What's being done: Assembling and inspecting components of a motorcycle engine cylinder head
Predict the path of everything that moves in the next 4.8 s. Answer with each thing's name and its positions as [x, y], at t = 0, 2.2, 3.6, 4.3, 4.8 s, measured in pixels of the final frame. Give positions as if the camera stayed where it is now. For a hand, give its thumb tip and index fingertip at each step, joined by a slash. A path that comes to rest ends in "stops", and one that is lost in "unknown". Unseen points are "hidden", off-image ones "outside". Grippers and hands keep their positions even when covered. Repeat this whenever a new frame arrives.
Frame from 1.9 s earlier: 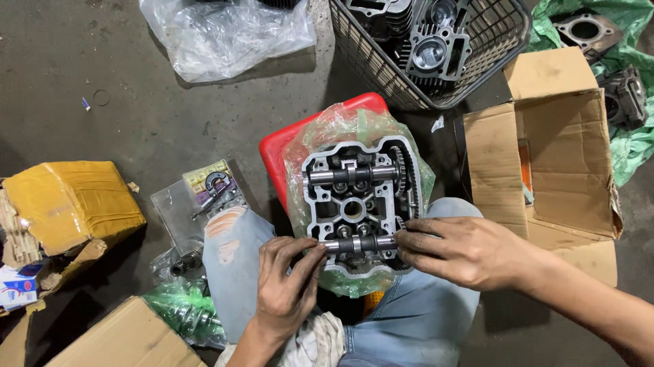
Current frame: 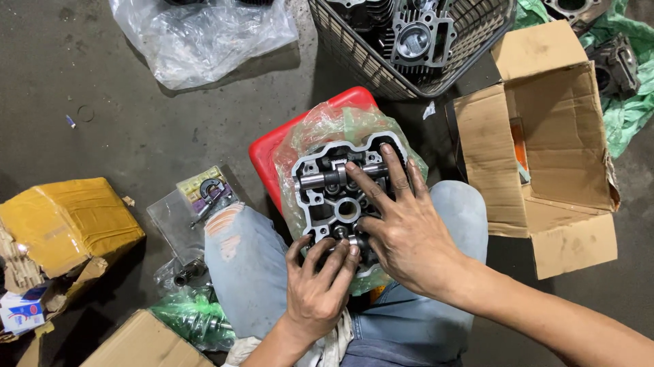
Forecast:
left hand: [356, 268]/[356, 247] [314, 322]/[304, 315] [305, 298]/[301, 282] outside/[361, 360] [452, 365]/[458, 354]
right hand: [373, 237]/[371, 231] [497, 197]/[501, 187] [536, 276]/[552, 272] [466, 300]/[471, 290] outside/[451, 363]

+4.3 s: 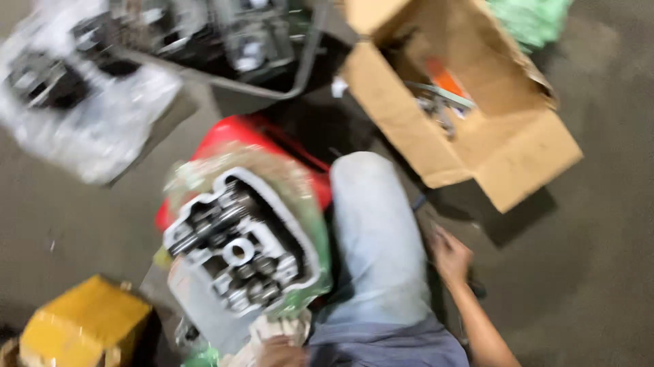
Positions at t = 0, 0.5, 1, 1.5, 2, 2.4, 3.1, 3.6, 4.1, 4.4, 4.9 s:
thin metal pick-up rod: hidden hidden [303, 287] [253, 279] [281, 358] [321, 364] hidden hidden hidden hidden hidden
left hand: [328, 362]/[328, 355] [341, 353]/[339, 342] outside outside outside/[223, 364] [300, 356]/[306, 347] [293, 325]/[308, 318] [276, 341]/[295, 322] outside outside outside
right hand: [436, 240]/[437, 229] [435, 335]/[415, 320] [330, 317]/[307, 300] [289, 296]/[254, 279] outside/[291, 365] outside/[355, 360] [427, 225]/[426, 211] [416, 224]/[414, 214] outside outside outside

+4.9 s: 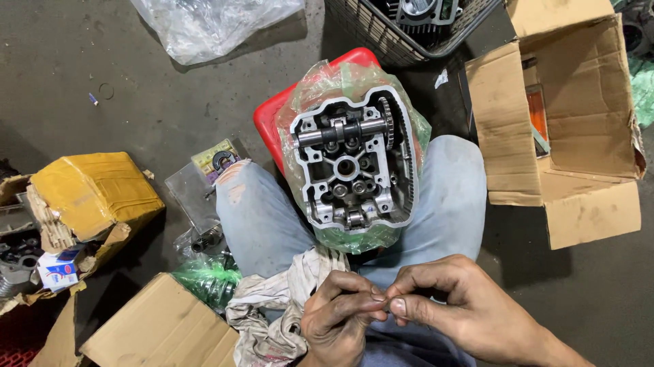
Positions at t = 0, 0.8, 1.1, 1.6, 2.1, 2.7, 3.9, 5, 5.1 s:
small round valve shim: [387, 302] [381, 312] [378, 309] [377, 310] [375, 313] [374, 302] hidden hidden hidden
micrometer with black frame: [221, 166] [221, 166] [221, 166] [221, 166] [221, 166] [221, 166] [221, 166] [160, 140] [164, 136]
left hand: [382, 305]/[382, 302] [390, 316]/[372, 311] [393, 321]/[368, 311] [393, 324]/[368, 313] [383, 325]/[366, 313] [379, 308]/[366, 299] [192, 264]/[181, 260] [151, 242]/[149, 237] [155, 238]/[149, 232]
right hand: [397, 307]/[390, 317] [386, 309]/[387, 321] [382, 305]/[382, 316] [382, 307]/[384, 313] [381, 318]/[385, 318] [379, 308]/[384, 310] [154, 138]/[147, 132] [155, 167]/[150, 138] [150, 165]/[141, 135]

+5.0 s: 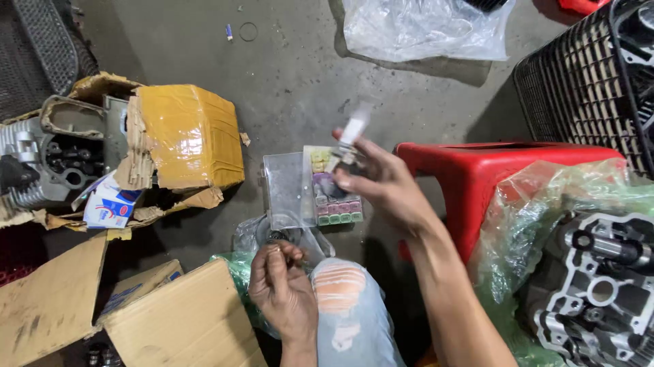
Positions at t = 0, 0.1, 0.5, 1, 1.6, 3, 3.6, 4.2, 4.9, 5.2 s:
micrometer with black frame: [346, 146] [388, 165] [529, 243] [471, 321] [463, 307] [455, 287] [448, 283] [352, 247] [340, 174] [321, 173]
left hand: [279, 257]/[280, 249] [290, 257]/[288, 247] [335, 279]/[332, 266] [411, 324]/[410, 293] [416, 326]/[416, 311] [431, 330]/[431, 321] [429, 325]/[426, 320] [354, 279]/[356, 265] [347, 275]/[351, 269] [329, 279]/[334, 273]
right hand: [341, 181]/[337, 138] [372, 197]/[366, 148] [534, 260]/[504, 208] [512, 325]/[449, 275] [504, 314]/[442, 264] [465, 260]/[437, 257] [484, 246]/[434, 229] [354, 260]/[354, 243] [338, 182]/[341, 166] [318, 178]/[321, 168]

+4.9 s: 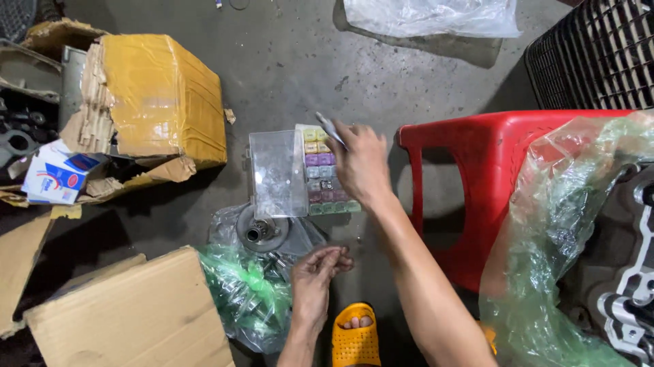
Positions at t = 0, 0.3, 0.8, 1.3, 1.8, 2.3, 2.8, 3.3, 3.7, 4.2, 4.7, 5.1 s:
micrometer with black frame: [331, 131] [308, 138] [330, 141] stops
left hand: [336, 255]/[341, 248] [316, 260]/[321, 253] [322, 231]/[325, 227] [346, 235]/[350, 235] [326, 191]/[327, 176] [321, 194]/[327, 181] [321, 196]/[327, 186] [321, 199]/[325, 188] [320, 196]/[325, 183] [322, 193]/[327, 178] stops
right hand: [328, 141]/[332, 124] [305, 145]/[308, 134] [341, 159]/[339, 145] [354, 240]/[352, 232] [361, 178]/[357, 173] [353, 185]/[349, 178] [334, 173]/[333, 167] [329, 169]/[331, 161] [333, 161]/[333, 156] [340, 182]/[342, 178] [336, 182]/[339, 179] [332, 182]/[339, 181]

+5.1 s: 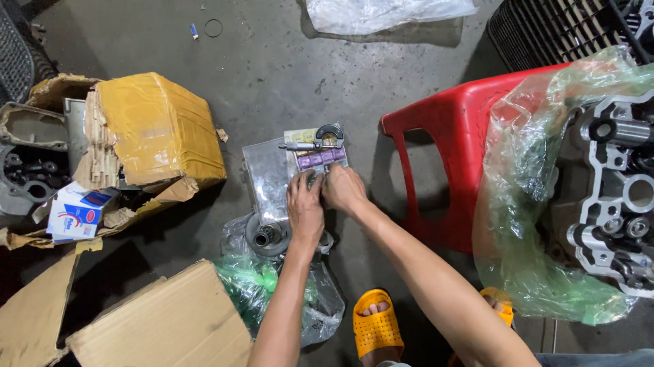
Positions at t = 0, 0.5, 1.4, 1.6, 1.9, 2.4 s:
left hand: [317, 190]/[323, 176] [320, 189]/[324, 178] [320, 190]/[323, 175] [320, 190]/[323, 175] [317, 193]/[318, 173] [332, 199]/[333, 195]
right hand: [325, 182]/[332, 179] [326, 186]/[333, 173] [330, 177]/[334, 173] [328, 176]/[334, 172] [330, 177]/[330, 180] [333, 197]/[333, 201]

